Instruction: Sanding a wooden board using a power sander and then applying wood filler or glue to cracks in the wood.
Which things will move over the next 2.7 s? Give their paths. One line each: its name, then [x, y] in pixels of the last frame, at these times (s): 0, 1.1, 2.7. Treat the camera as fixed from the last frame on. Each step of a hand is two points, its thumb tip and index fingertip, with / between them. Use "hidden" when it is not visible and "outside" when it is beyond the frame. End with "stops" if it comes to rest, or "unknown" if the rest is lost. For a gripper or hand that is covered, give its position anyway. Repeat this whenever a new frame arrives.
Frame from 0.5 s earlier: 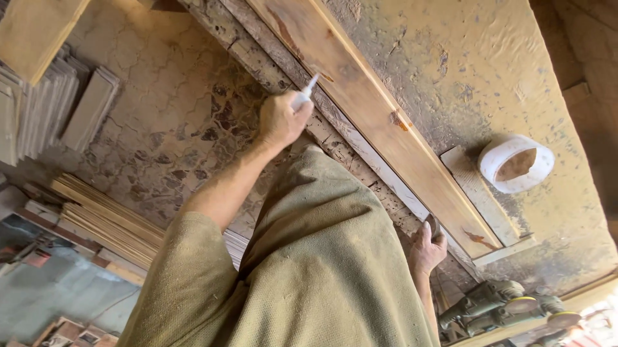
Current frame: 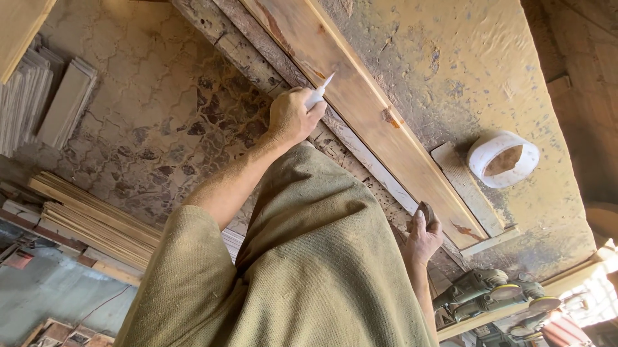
small white glue bottle: [316, 95] [367, 83] hidden
power sander with yellow-edged disc: [517, 314] hidden [529, 299]
left hand: [322, 103]/[314, 103] [372, 90]/[372, 83] [499, 191]/[506, 188]
right hand: [420, 212]/[426, 212] [427, 209]/[439, 203] [487, 278]/[507, 291]

